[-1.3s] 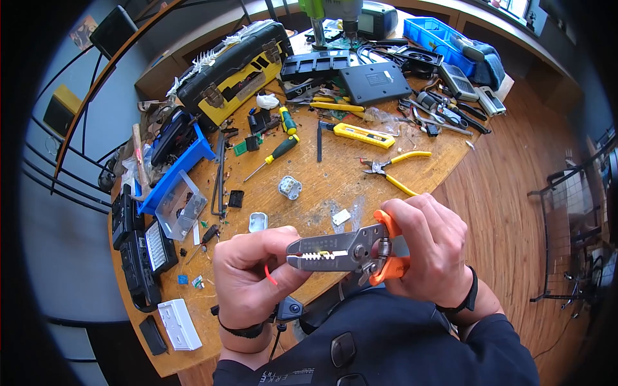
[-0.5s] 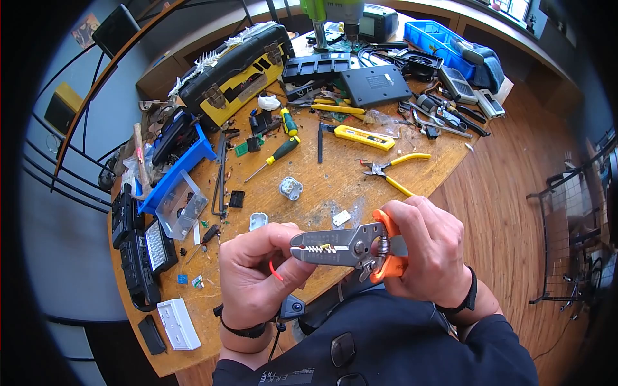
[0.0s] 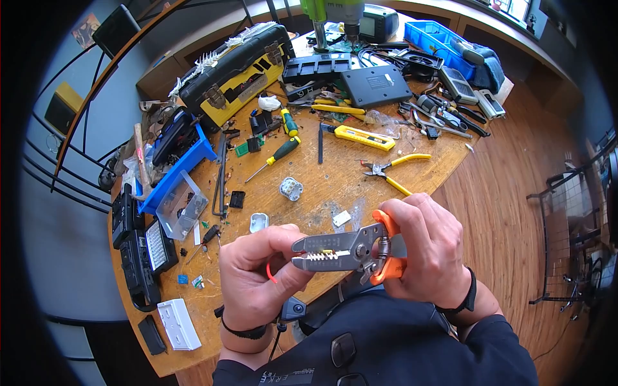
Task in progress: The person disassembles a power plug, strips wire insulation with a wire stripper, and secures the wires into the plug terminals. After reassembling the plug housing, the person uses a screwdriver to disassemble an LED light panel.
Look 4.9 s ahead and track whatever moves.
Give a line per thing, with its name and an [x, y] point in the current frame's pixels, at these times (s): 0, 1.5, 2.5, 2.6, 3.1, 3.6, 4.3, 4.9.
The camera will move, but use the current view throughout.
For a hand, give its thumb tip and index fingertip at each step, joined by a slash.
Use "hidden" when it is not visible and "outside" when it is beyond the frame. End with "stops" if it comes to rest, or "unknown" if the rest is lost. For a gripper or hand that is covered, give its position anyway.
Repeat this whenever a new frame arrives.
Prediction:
orange-handled wire stripper: [363, 250] [364, 253] [364, 253] [364, 253] [361, 244] [315, 194] [269, 186] [272, 187]
short red wire: [269, 273] [267, 296] [271, 295] [271, 295] [273, 289] [244, 238] [195, 240] [196, 228]
short yellow wire: [326, 252] [326, 256] [328, 255] [327, 255] [327, 242] [277, 189] [222, 178] [224, 180]
left hand: [318, 263]/[310, 252] [318, 266]/[308, 246] [325, 266]/[312, 249] [324, 264]/[311, 247] [317, 249]/[308, 244] [272, 198]/[276, 194] [216, 194]/[224, 191] [217, 184]/[228, 177]
right hand: [367, 246]/[390, 210] [368, 252]/[385, 209] [368, 249]/[390, 209] [382, 246]/[388, 207] [366, 245]/[388, 207] [337, 207]/[346, 183] [276, 201]/[284, 175] [259, 202]/[283, 204]

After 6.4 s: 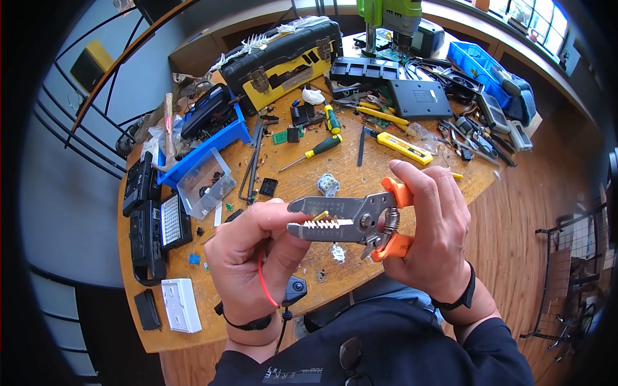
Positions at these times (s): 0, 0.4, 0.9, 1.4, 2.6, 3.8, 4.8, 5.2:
orange-handled wire stripper: [367, 220] [366, 220] [364, 225] [366, 226] [365, 233] [362, 207] [378, 226] [385, 228]
short red wire: [263, 280] [264, 280] [264, 284] [264, 286] [260, 295] [254, 256] [271, 296] [285, 296]
short yellow wire: [319, 216] [318, 213] [320, 219] [322, 220] [323, 226] [321, 196] [329, 223] [340, 222]
left hand: [314, 231]/[304, 215] [312, 225]/[301, 217] [312, 233]/[300, 221] [315, 233]/[301, 224] [315, 240]/[308, 238] [311, 213]/[319, 208] [322, 243]/[316, 226] [329, 236]/[318, 223]
right hand: [371, 220]/[401, 164] [365, 221]/[400, 167] [396, 224]/[399, 171] [397, 226]/[401, 174] [383, 238]/[394, 205] [364, 227]/[374, 201] [378, 233]/[399, 181] [416, 228]/[420, 177]

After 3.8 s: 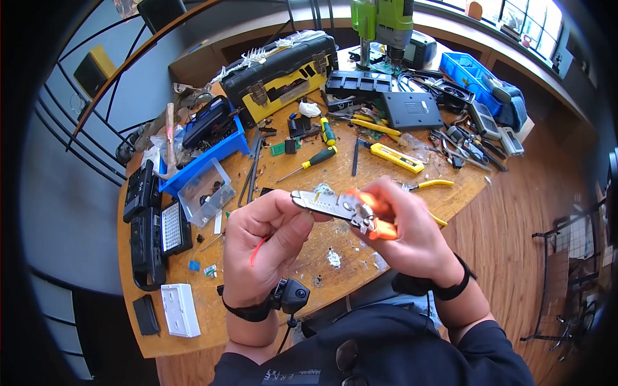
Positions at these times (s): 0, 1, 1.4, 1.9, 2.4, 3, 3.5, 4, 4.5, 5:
orange-handled wire stripper: [353, 210] [367, 227] [374, 228] [381, 230] [377, 230] [375, 230] [375, 236] [360, 213] [350, 201] [340, 202]
short red wire: [256, 251] [271, 285] [283, 286] [287, 290] [287, 290] [289, 289] [290, 292] [285, 272] [272, 263] [260, 251]
short yellow wire: [316, 198] [322, 220] [332, 219] [334, 222] [333, 221] [332, 219] [332, 225] [322, 200] [307, 189] [295, 189]
left hand: [307, 212]/[314, 208] [316, 237]/[311, 223] [323, 233]/[313, 220] [326, 234]/[316, 221] [326, 235]/[306, 226] [323, 233]/[308, 224] [324, 236]/[311, 229] [321, 220]/[325, 212] [309, 206]/[317, 201] [296, 202]/[307, 197]
right hand: [356, 229]/[365, 204] [369, 233]/[386, 184] [404, 228]/[405, 180] [382, 224]/[411, 181] [377, 226]/[406, 188] [377, 226]/[407, 199] [400, 236]/[411, 205] [370, 229]/[389, 207] [360, 217]/[377, 190] [333, 217]/[347, 225]

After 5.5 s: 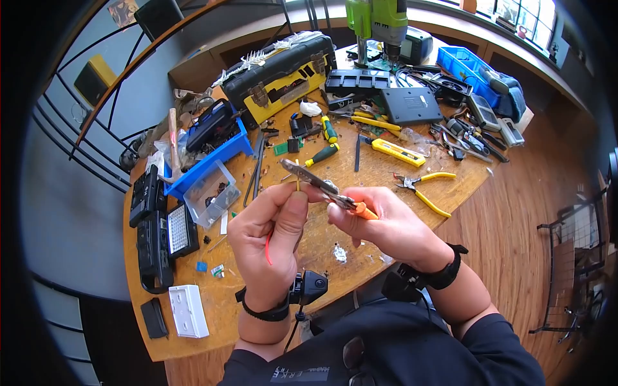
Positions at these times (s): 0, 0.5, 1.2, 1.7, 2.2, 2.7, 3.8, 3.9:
orange-handled wire stripper: [338, 197] [391, 160] [385, 201] [402, 180] [397, 186] [371, 202] [396, 222] [398, 222]
short red wire: [267, 249] [267, 253] [280, 260] [284, 257] [282, 248] [311, 232] [330, 226] [339, 222]
short yellow wire: [298, 186] [305, 197] [319, 202] [317, 199] [313, 190] hidden [326, 184] [324, 184]
left hand: [299, 198]/[309, 188] [302, 203]/[320, 199] [322, 208]/[329, 205] [319, 204]/[325, 199] [312, 199]/[321, 190] [350, 197]/[355, 165] [336, 183]/[316, 146] [334, 183]/[318, 147]
right hand: [330, 210]/[341, 221] [386, 175]/[361, 171] [373, 236]/[352, 212] [398, 203]/[359, 201] [393, 214]/[355, 205] [363, 233]/[344, 220] [342, 231]/[348, 208] [344, 232]/[348, 210]

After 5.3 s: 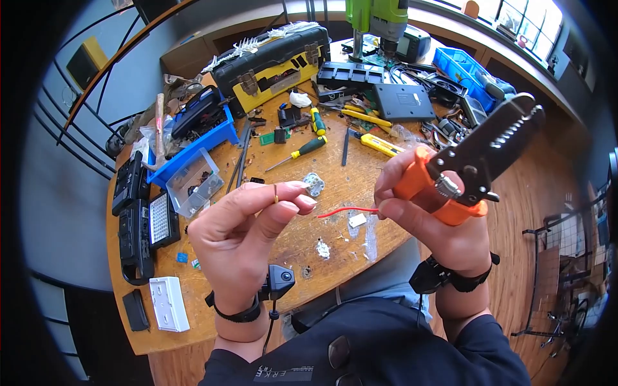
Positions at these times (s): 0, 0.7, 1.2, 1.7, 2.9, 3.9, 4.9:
orange-handled wire stripper: [458, 169] [443, 187] [449, 198] [374, 206] [367, 216] [368, 218] [367, 221]
short red wire: [348, 208] [347, 219] [350, 214] [291, 195] [324, 204] [331, 207] [331, 209]
short yellow wire: [276, 198] [337, 217] [342, 215] [265, 198] [291, 202] [295, 207] [297, 207]
left hand: [297, 209]/[294, 187] [344, 231]/[345, 212] [345, 225]/[340, 206] [270, 212]/[266, 199] [288, 222]/[289, 206] [292, 223]/[295, 211] [292, 225]/[296, 210]
right hand: [384, 207]/[381, 182] [360, 217]/[366, 194] [357, 217]/[362, 195] [364, 224]/[372, 167] [374, 223]/[390, 164] [364, 223]/[390, 168] [363, 225]/[390, 171]

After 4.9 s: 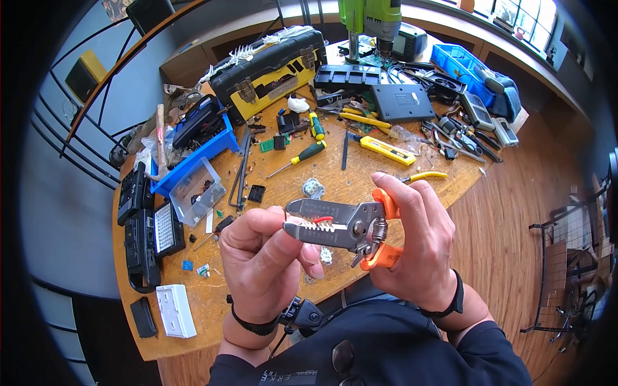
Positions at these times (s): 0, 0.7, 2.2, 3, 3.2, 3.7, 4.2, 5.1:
orange-handled wire stripper: [360, 229] [363, 227] [359, 210] [402, 150] [415, 148] [416, 159] [373, 200] [413, 85]
short red wire: [319, 220] [319, 219] [310, 226] [310, 237] [267, 236] [326, 205] [360, 187] [239, 191]
short yellow wire: [285, 220] [300, 234] hidden [300, 250] [259, 245] hidden hidden hidden
left hand: [280, 238]/[285, 223] [302, 245]/[305, 229] [297, 241]/[320, 233] [302, 257]/[312, 239] [255, 255]/[269, 238] [281, 198]/[295, 194] [355, 194]/[364, 200] [234, 201]/[242, 192]
right hand: [357, 232]/[382, 177] [360, 230]/[385, 206] [361, 230]/[379, 210] [412, 144]/[380, 154] [420, 154]/[388, 148] [414, 183]/[387, 158] [368, 221]/[353, 212] [410, 94]/[424, 82]

